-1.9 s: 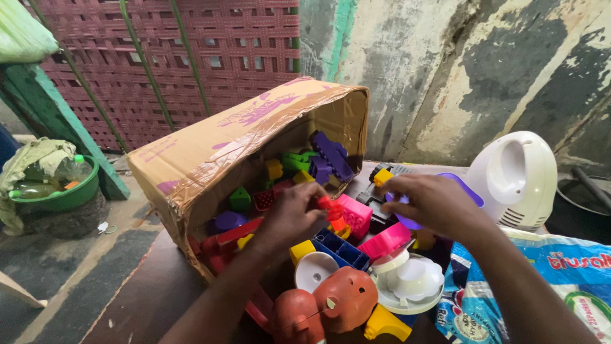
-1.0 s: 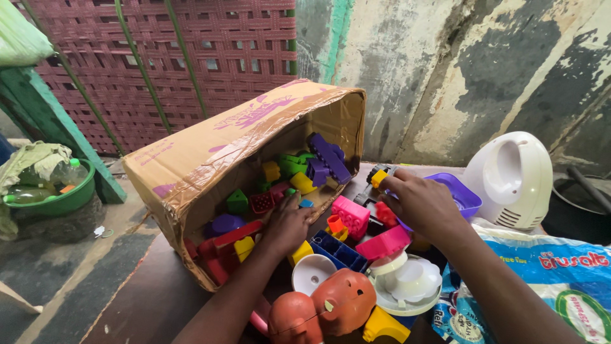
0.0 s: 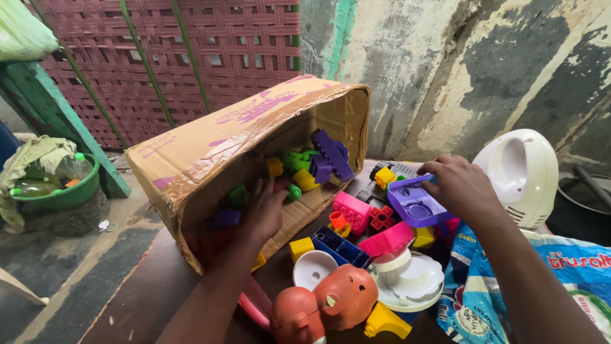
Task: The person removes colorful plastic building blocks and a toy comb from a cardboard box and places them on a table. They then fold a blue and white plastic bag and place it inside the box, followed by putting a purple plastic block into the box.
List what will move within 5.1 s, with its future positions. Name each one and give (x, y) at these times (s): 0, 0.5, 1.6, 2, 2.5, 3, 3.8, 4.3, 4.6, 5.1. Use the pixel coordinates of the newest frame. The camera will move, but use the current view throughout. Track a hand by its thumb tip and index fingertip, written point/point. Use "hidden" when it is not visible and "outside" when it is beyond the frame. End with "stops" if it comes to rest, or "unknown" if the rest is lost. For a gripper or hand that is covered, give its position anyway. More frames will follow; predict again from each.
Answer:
small light blue piece: (432, 179) hidden hidden hidden (453, 183) stops
small bright green piece: (294, 192) hidden (432, 185) (429, 183) (441, 184) stops
red studded block: (271, 196) (271, 196) (271, 196) (271, 196) (368, 202) (365, 206) (437, 199) (468, 196) stops
flat red-pink bar: (238, 231) (238, 231) (238, 231) (238, 231) (238, 231) (238, 231) (307, 208) (361, 191) (416, 160) (429, 197)
yellow block: (252, 244) (252, 244) (252, 244) (252, 244) (252, 244) (252, 244) (252, 244) (252, 244) (287, 227) (326, 208)
purple plastic tray: (420, 201) (419, 196) (422, 199) (420, 199) (457, 197) (457, 197) (421, 197) (447, 202) (447, 202) (423, 205)
left hand: (275, 208)/(288, 192) (297, 207)/(304, 199) (279, 209)/(278, 189) (280, 205)/(277, 200) (357, 210)/(353, 203) (361, 198)/(348, 182) (268, 211)/(270, 211) (353, 202)/(352, 172) (289, 242)/(293, 207) (264, 253)/(259, 232)
right hand: (422, 186)/(423, 172) (416, 185)/(420, 174) (425, 186)/(424, 160) (415, 185)/(415, 168) (365, 219)/(356, 186) (369, 228)/(356, 179) (405, 184)/(405, 155) (362, 208)/(363, 178) (421, 174)/(420, 152) (419, 182)/(413, 166)

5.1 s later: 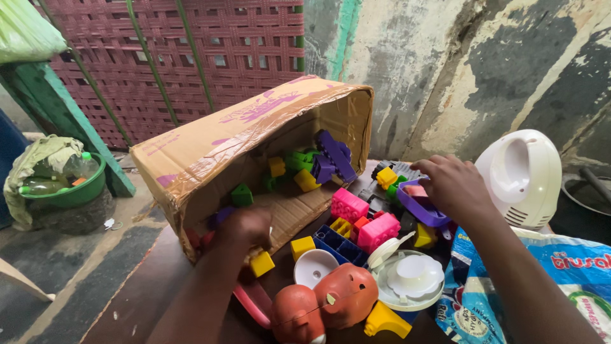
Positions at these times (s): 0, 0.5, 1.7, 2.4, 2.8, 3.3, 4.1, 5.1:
yellow block: (322, 211) (353, 195) (430, 184) (433, 212) hidden hidden hidden hidden
yellow square block: (277, 166) (277, 166) hidden (385, 205) (414, 245) stops
wide yellow studded block: (306, 181) (306, 181) (306, 181) (306, 181) (306, 181) (306, 181) (306, 181) (321, 214)
green studded block: hidden hidden hidden hidden hidden hidden (290, 188) (417, 229)
purple plastic tray: (422, 204) (442, 204) (442, 204) (432, 207) (428, 199) (427, 200) (428, 200) (438, 198)
left hand: (265, 251)/(261, 231) (367, 195)/(364, 179) (279, 185)/(281, 170) (383, 215)/(391, 194) (305, 193)/(301, 170) (275, 198)/(271, 175) (294, 197)/(297, 187) (326, 225)/(325, 206)
right hand: (420, 183)/(415, 167) (362, 214)/(356, 173) (422, 176)/(427, 169) (421, 204)/(433, 195) (408, 214)/(411, 206) (409, 212)/(410, 202) (406, 211)/(409, 203) (420, 250)/(402, 220)

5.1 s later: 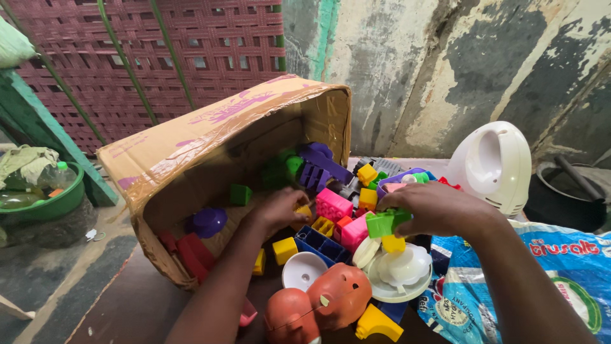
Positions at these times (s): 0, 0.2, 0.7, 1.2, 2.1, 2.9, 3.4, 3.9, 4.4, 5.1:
wide yellow studded block: (303, 212) (302, 211) (356, 194) (406, 239) (388, 247) stops
green studded block: (388, 223) (398, 220) (406, 224) stops
long green studded block: (294, 165) (294, 165) (294, 165) (294, 165) (289, 165) (298, 171) (400, 179) (438, 195) stops
curved green piece: hidden hidden hidden hidden hidden hidden hidden (295, 166) (319, 174) (363, 203)
left hand: (308, 222)/(307, 203) (305, 222)/(308, 206) (362, 200)/(354, 156) (253, 190)/(249, 176) (291, 181)/(284, 160) (299, 181)/(290, 164) (346, 189)/(341, 155) (287, 170)/(295, 158) (311, 173)/(314, 173) (315, 179)/(322, 166)
right hand: (398, 242)/(381, 214) (401, 227)/(400, 210) (367, 221)/(346, 165) (420, 232)/(411, 212) (393, 184)/(387, 162) (364, 202)/(362, 190) (401, 194)/(395, 169) (424, 176)/(422, 168) (411, 182)/(408, 169) (415, 180)/(413, 165)

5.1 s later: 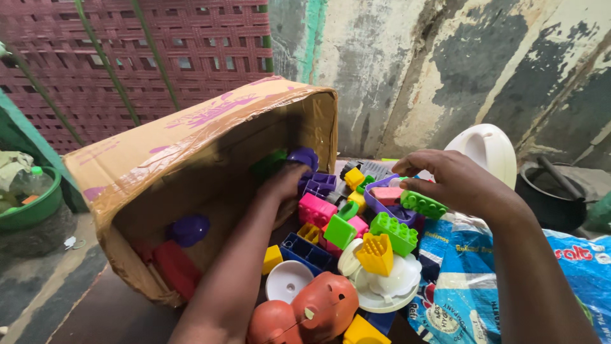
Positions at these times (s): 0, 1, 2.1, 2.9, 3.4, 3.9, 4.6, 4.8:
long purple block: (317, 183) (308, 278) stops
green rectangular block: (270, 163) (270, 163) (270, 163) (279, 168) (352, 192) (341, 196) stops
purple scalloped toy dish: (188, 229) (188, 229) (188, 229) (188, 229) (188, 229) (247, 225) (352, 218) (361, 242)
left hand: (304, 186)/(310, 173) (310, 218)/(313, 218) (315, 195)/(328, 201) (273, 182)/(267, 156) (340, 196)/(335, 171) (213, 226)/(201, 210) (348, 244)/(352, 205) (284, 225)/(281, 194)

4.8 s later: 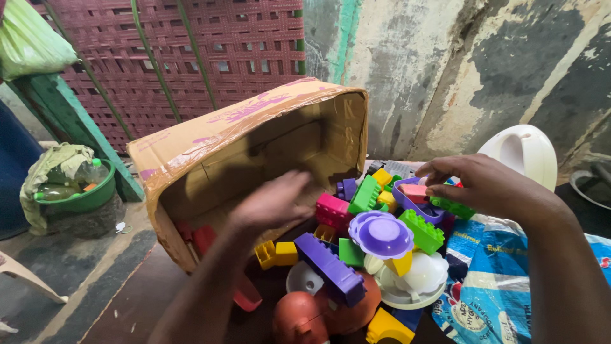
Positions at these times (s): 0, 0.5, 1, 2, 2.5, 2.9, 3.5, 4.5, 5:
pinkish-red comb: (239, 287) (239, 287) (239, 287) (239, 287) (208, 268) (243, 248) stops
small yellow cube block: (285, 253) (287, 248) (300, 193) (394, 199) stops
small yellow cube block: (265, 254) (265, 256) (286, 248) (368, 217) stops
left hand: (308, 217)/(307, 187) (276, 261)/(286, 235) (285, 213)/(300, 185) (253, 204)/(246, 169) (226, 219)/(218, 202) (226, 191)/(221, 178) (297, 190)/(300, 177) (254, 196)/(260, 187) (265, 206)/(277, 199)
right hand: (424, 193)/(418, 175) (424, 196)/(415, 172) (429, 195)/(417, 171) (421, 197)/(413, 175) (419, 201)/(409, 177) (417, 202)/(408, 177) (418, 203)/(407, 178) (414, 202)/(404, 180) (414, 205)/(403, 182)

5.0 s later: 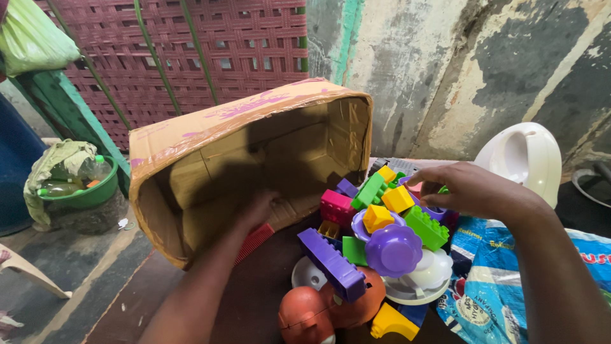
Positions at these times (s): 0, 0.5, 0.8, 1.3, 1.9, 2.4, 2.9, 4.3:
cardboard box: (251, 170) (251, 170) (251, 170) (251, 170) (250, 172) (229, 156) (220, 165) (233, 188)
pinkish-red comb: (254, 242) (250, 245) (272, 212) (448, 225) (424, 191) (419, 211) (419, 210) (396, 204)
left hand: (269, 203)/(281, 197) (265, 241)/(262, 227) (291, 190)/(287, 179) (403, 226)/(399, 213) (252, 139)/(259, 120) (210, 98)/(223, 91) (294, 143)/(277, 138) (509, 237)/(521, 223)
right hand: (419, 204)/(408, 182) (418, 205)/(406, 184) (422, 194)/(413, 172) (385, 223)/(367, 192) (441, 208)/(432, 188) (426, 226)/(425, 198) (427, 230)/(422, 201) outside/(608, 138)

